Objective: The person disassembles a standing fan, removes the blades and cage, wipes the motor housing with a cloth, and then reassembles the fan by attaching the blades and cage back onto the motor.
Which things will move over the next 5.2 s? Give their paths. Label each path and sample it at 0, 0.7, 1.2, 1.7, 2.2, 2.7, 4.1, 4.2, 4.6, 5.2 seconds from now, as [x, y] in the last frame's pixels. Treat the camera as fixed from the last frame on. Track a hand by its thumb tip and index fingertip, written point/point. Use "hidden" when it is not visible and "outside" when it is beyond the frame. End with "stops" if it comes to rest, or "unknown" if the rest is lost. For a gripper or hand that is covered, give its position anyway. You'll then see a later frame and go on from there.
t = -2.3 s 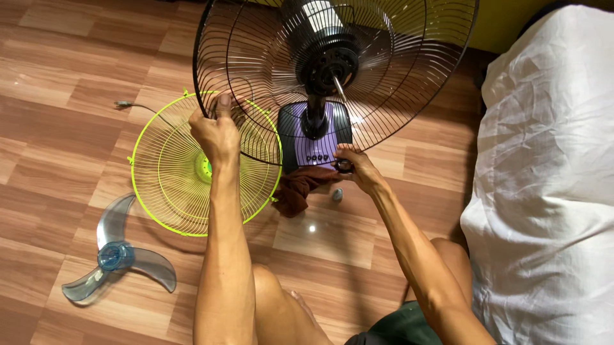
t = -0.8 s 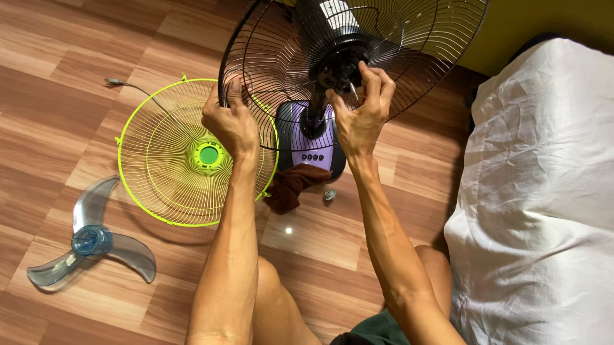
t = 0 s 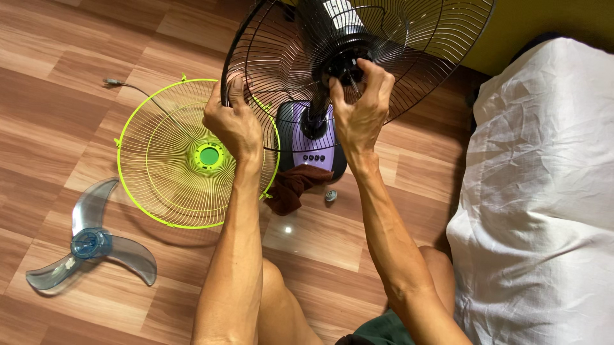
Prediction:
left hand: [235, 77]/[238, 86] [236, 74]/[239, 85] [235, 75]/[239, 83] [236, 74]/[237, 86] [235, 75]/[239, 100] stops
right hand: [337, 75]/[362, 65] [353, 59]/[347, 77] [379, 70]/[374, 73] [381, 86]/[333, 114] [392, 97]/[372, 82] [380, 83]/[329, 119] [349, 74]/[358, 90] [369, 65]/[338, 97] [356, 67]/[339, 100] [358, 80]/[330, 104]

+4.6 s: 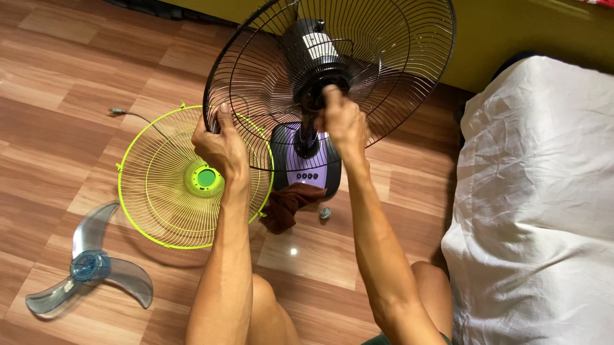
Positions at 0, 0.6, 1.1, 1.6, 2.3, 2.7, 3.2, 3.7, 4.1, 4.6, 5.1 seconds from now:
black plastic locking ring: [329, 90] [326, 94] [328, 90] [329, 93] [327, 89] [327, 86] [330, 89] [327, 85] [343, 81] stops
left hand: [223, 102]/[228, 120] [222, 102]/[227, 119] [224, 104]/[230, 114] [230, 108]/[231, 120] [227, 102]/[233, 115] [226, 100]/[231, 118] [224, 103]/[232, 120] [221, 97]/[219, 112] [233, 120]/[220, 110] [185, 161]/[171, 162] [122, 212]/[103, 210]
right hand: [335, 86]/[323, 116] [339, 98]/[317, 121] [348, 89]/[319, 116] [348, 87]/[317, 111] [337, 84]/[319, 109] [340, 78]/[349, 105] [325, 86]/[339, 111] [350, 81]/[316, 107] [338, 106]/[311, 117] [261, 204]/[265, 215] [177, 242]/[179, 249]

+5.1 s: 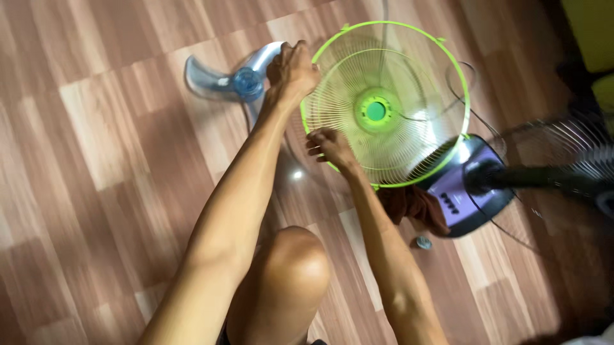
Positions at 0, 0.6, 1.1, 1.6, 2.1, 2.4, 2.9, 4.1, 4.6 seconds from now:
translucent blue fan blade: [248, 83] [256, 77] [308, 86] [473, 226] outside outside outside outside outside
left hand: [315, 70]/[305, 53] [279, 86]/[258, 55] [320, 86]/[284, 62] [447, 214]/[436, 190] [557, 316]/[566, 287] [546, 313]/[573, 318] outside outside outside
right hand: [315, 133]/[308, 138] [332, 127]/[324, 132] [360, 135]/[366, 126] [529, 244]/[534, 236] [565, 331]/[541, 303] outside/[559, 301] outside/[578, 309] outside outside

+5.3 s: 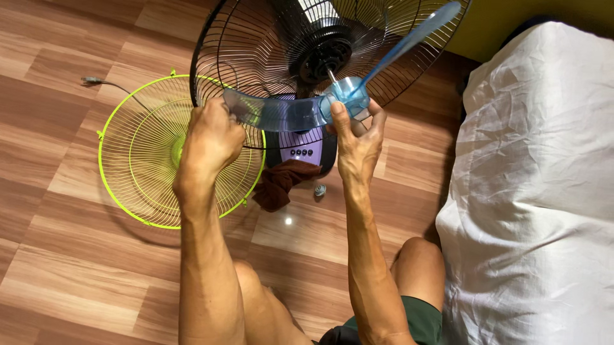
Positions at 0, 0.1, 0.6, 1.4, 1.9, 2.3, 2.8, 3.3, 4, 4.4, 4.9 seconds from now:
translucent blue fan blade: [346, 98] [345, 92] [335, 86] [335, 86] [337, 87] [331, 86] [337, 88] [342, 85] stops
small whitish blade cap: [320, 191] [320, 191] [320, 191] [326, 175] [353, 109] [341, 106] [340, 107] [345, 104] stops
left hand: [238, 112]/[244, 111] [242, 130]/[231, 143] [325, 153]/[308, 148] [310, 145]/[297, 145] [332, 112]/[323, 125] [327, 94]/[312, 108] [325, 106]/[326, 65] [331, 106]/[334, 68] stops
right hand: [336, 107]/[365, 100] [332, 99]/[362, 93] [339, 150]/[335, 145] [325, 175]/[325, 166] [349, 119]/[360, 105] [339, 116]/[349, 111] [341, 112]/[344, 117] [351, 107]/[349, 113] [350, 103]/[351, 110] [344, 107]/[355, 103] [345, 107]/[354, 107]

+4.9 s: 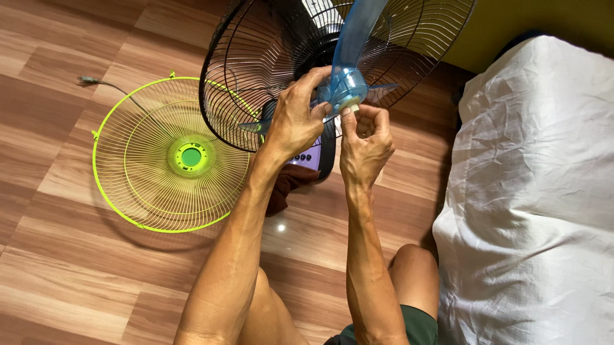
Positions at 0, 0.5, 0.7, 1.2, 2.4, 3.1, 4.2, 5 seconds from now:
right hand: [347, 110]/[356, 110] [345, 108]/[353, 110] [353, 105]/[349, 121] [343, 107]/[359, 105] [363, 100]/[349, 112] [357, 102]/[347, 115] [354, 102]/[352, 111] [343, 105]/[356, 103]

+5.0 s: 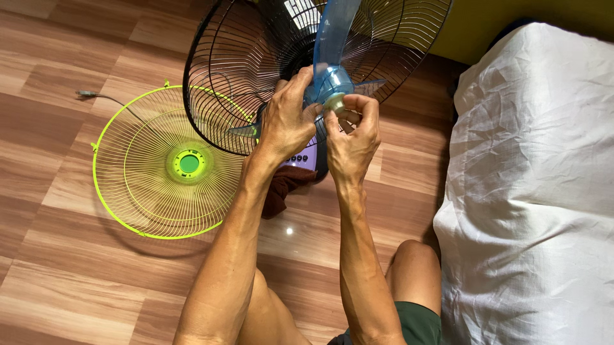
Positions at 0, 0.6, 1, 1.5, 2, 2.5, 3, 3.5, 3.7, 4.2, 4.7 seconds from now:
left hand: [326, 108]/[322, 68] [325, 109]/[324, 69] [324, 108]/[322, 68] [320, 109]/[322, 69] [315, 110]/[319, 69] stops
right hand: [330, 104]/[345, 101] [341, 105]/[344, 118] [338, 104]/[347, 114] [346, 106]/[349, 114] [335, 116]/[332, 124] [334, 112]/[341, 119] [344, 102]/[340, 113] [339, 102]/[342, 112] [334, 108]/[332, 125] [332, 108]/[343, 115] [344, 103]/[338, 121]

